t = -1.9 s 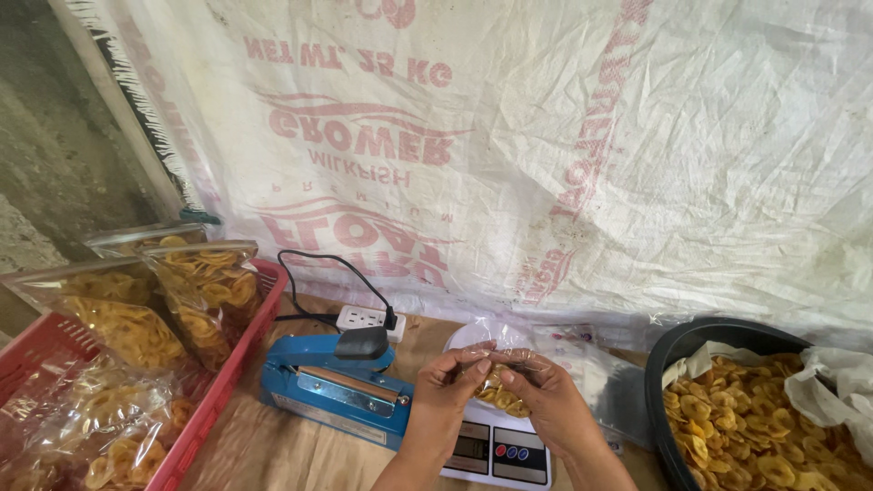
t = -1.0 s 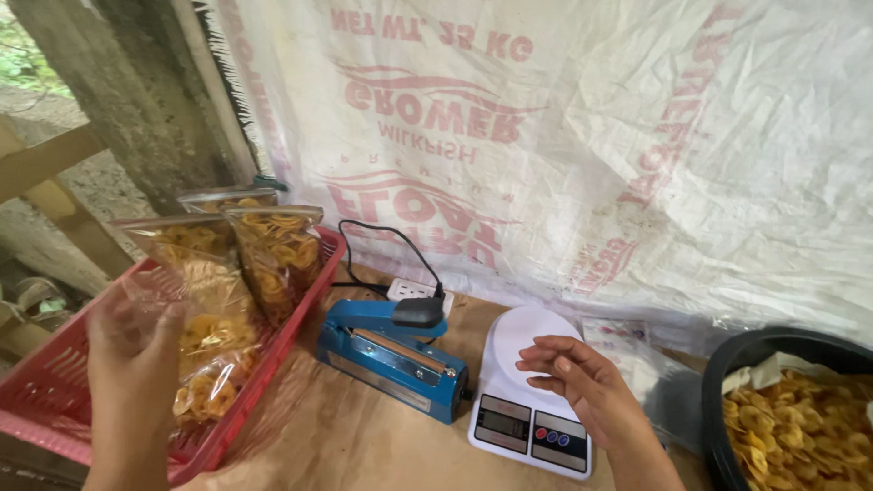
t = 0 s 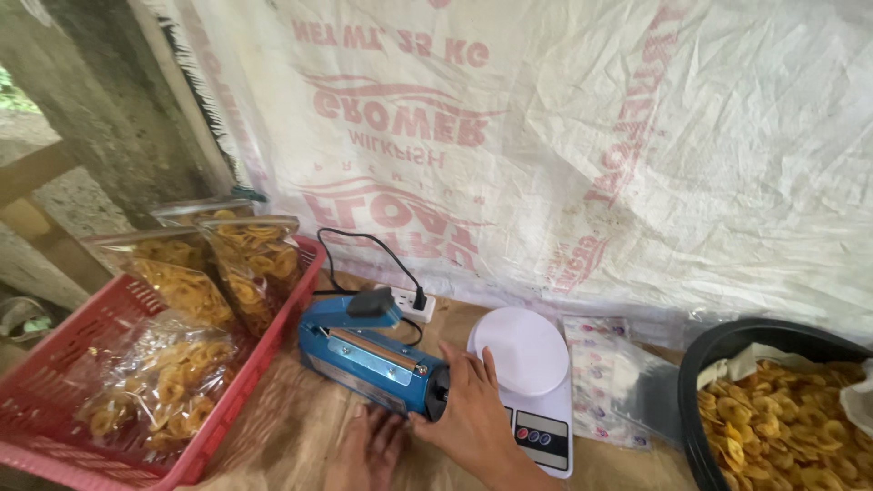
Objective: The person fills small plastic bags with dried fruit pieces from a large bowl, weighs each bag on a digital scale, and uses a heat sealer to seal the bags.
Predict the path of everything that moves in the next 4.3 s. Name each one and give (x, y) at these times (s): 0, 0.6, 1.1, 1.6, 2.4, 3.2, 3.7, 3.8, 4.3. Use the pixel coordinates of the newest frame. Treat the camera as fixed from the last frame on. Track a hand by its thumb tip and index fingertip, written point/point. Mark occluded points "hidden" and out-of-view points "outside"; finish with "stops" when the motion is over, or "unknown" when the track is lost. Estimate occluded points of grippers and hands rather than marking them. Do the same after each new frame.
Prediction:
small clear open plastic bag: hidden hidden hidden hidden hidden hidden hidden (652, 383) (632, 366)
left hand: (359, 410)/(372, 397) (337, 377)/(397, 359) (342, 367)/(402, 355) (343, 368)/(396, 355) (378, 393)/(422, 384) (443, 435)/(454, 412) (577, 353)/(577, 331) (575, 351)/(573, 331) (550, 343)/(553, 327)
right hand: (413, 418)/(445, 339) (424, 419)/(426, 358) (425, 396)/(424, 368) (426, 394)/(423, 371) (415, 419)/(443, 335) (479, 393)/(483, 329) (618, 400)/(655, 379) (613, 401)/(648, 382) (617, 388)/(618, 373)

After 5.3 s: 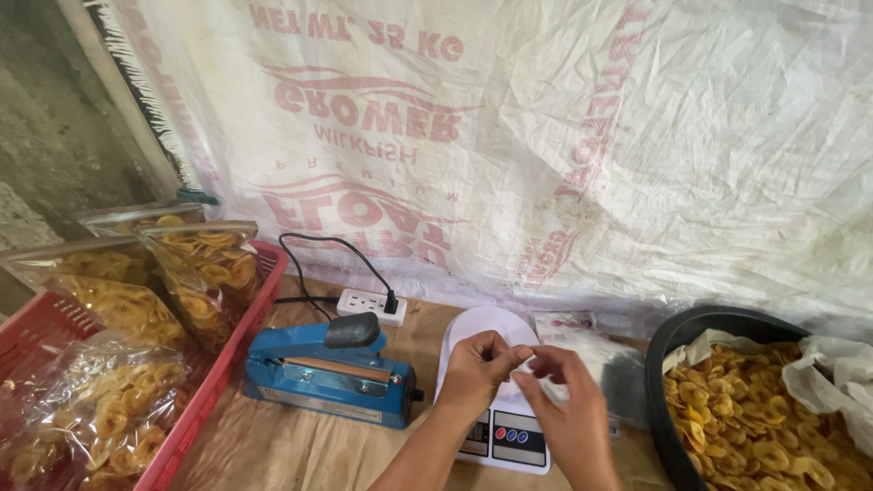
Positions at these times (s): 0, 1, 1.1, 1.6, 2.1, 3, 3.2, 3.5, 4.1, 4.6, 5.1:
small clear open plastic bag: (535, 368) (579, 353) (585, 357) (582, 350) (584, 349) (571, 339) (567, 341) (564, 342) (570, 347) (575, 354) (583, 358)
handful of banana chips: hidden hidden hidden hidden hidden hidden hidden (733, 397) (602, 319) (598, 336) (596, 332)
left hand: (526, 349)/(506, 369) (555, 358)/(566, 349) (557, 363)/(571, 353) (560, 357)/(572, 336) (563, 371)/(573, 358) (546, 343)/(566, 320) (541, 340)/(561, 316) (541, 340)/(558, 318) (556, 346)/(569, 321) (567, 355)/(573, 314) (576, 353)/(578, 312)
right hand: (521, 379)/(537, 354) (581, 358)/(597, 333) (594, 353)/(605, 333) (598, 384)/(573, 338) (597, 349)/(597, 342) (698, 442)/(679, 399) (696, 425)/(695, 403) (710, 395)/(710, 385) (618, 326)/(605, 306) (598, 339)/(585, 322) (596, 337)/(589, 322)

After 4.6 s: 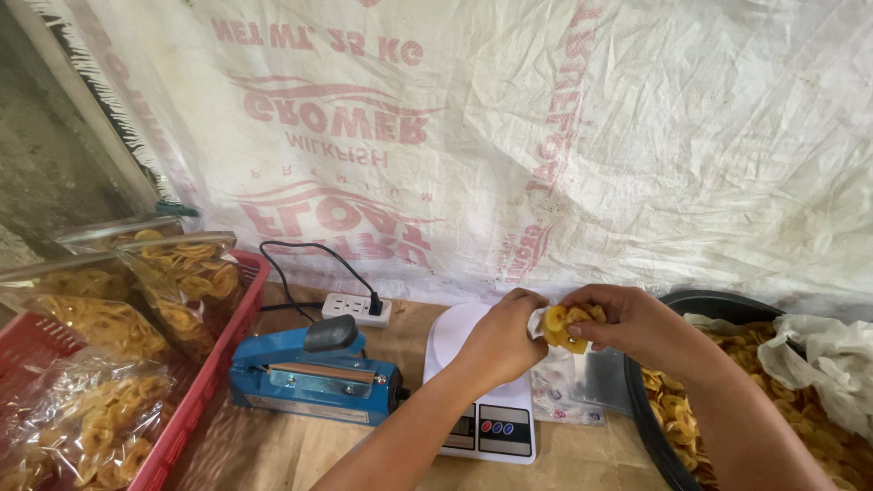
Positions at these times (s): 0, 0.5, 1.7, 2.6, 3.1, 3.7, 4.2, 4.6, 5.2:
small clear open plastic bag: (548, 344) (556, 347) (505, 318) (511, 337) (510, 340) (523, 342) (524, 349) (526, 344) (520, 339)
few banana chips: hidden hidden hidden hidden (697, 425) (618, 316) (527, 304) hidden hidden
left hand: (541, 345)/(545, 305) (549, 342)/(550, 302) (507, 312)/(505, 275) (516, 337)/(516, 299) (513, 340)/(514, 300) (523, 346)/(524, 307) (525, 345)/(524, 311) (520, 337)/(516, 300) (514, 331)/(512, 294)
right hand: (569, 328)/(558, 312) (567, 325)/(561, 311) (690, 458)/(661, 418) (700, 453)/(680, 399) (702, 437)/(690, 414) (623, 318)/(624, 303) (535, 320)/(525, 297) (580, 324)/(578, 305) (687, 438)/(669, 407)

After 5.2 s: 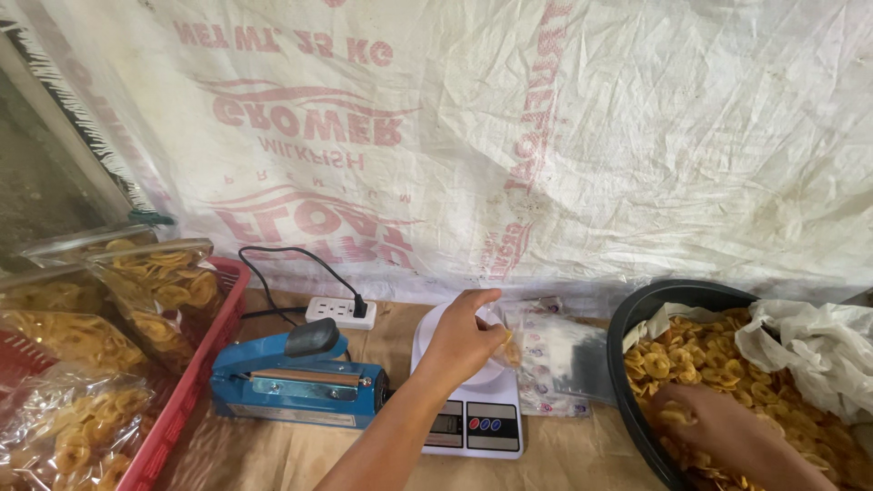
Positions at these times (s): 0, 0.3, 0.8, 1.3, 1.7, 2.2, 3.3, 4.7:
small clear open plastic bag: (506, 337) (495, 340) (513, 345) (500, 336) (502, 340) (489, 326) (470, 337) (465, 327)
few banana chips: (671, 415) (686, 391) (582, 308) (498, 322) hidden hidden hidden hidden
left hand: (501, 330)/(498, 292) (499, 333)/(496, 296) (513, 337)/(510, 301) (500, 334)/(495, 299) (477, 321)/(481, 313) (465, 309)/(467, 306) (432, 331)/(454, 312) (443, 374)/(463, 358)
right hand: (673, 429)/(655, 399) (671, 393)/(668, 381) (587, 312)/(576, 290) (529, 321)/(512, 304) (533, 333)/(534, 337) (526, 321)/(515, 309) (719, 346)/(732, 300) (470, 347)/(470, 334)

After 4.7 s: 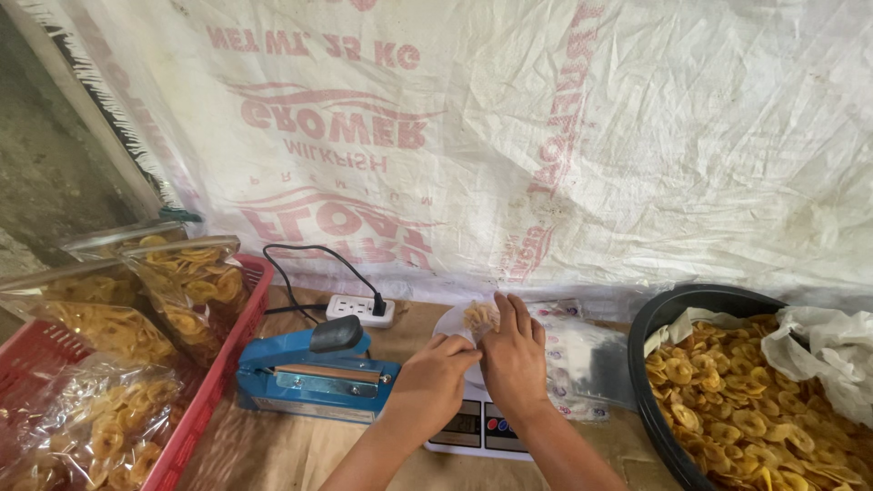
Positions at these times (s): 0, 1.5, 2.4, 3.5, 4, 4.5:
yellow banana chip: hidden (653, 384) hidden (485, 352) (504, 368) (506, 373)
left hand: (458, 374)/(478, 359) (437, 366)/(460, 344) (447, 366)/(466, 352) (455, 363)/(463, 343) (491, 367)/(507, 358) (497, 376)/(506, 370)
right hand: (485, 348)/(485, 335) (629, 372)/(635, 363) (487, 350)/(487, 330) (487, 365)/(492, 345) (518, 378)/(511, 364) (589, 393)/(593, 362)

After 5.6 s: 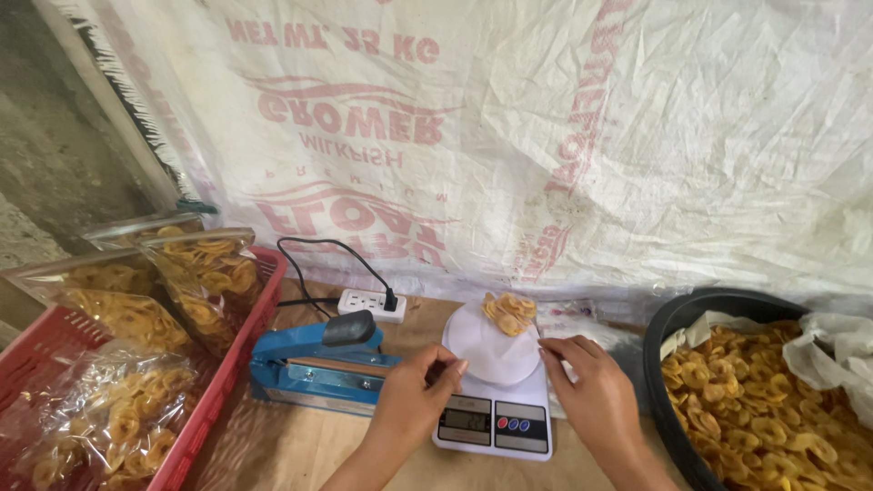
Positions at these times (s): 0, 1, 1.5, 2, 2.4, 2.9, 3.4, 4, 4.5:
small banana chip piece: hidden hidden hidden hidden hidden hidden (560, 403) (500, 325) (500, 325)
left hand: (462, 369)/(453, 373) (460, 331)/(462, 320) (457, 371)/(496, 359) (465, 378)/(501, 343) (472, 383)/(507, 354) (465, 379)/(496, 352) (461, 382)/(490, 351) (462, 372)/(484, 345) (486, 360)/(492, 347)
right hand: (548, 357)/(547, 346) (748, 393)/(739, 371) (559, 367)/(546, 349) (684, 377)/(688, 373) (716, 358)/(701, 343) (700, 383)/(718, 375) (564, 400)/(565, 390) (600, 340)/(604, 319) (538, 369)/(513, 325)

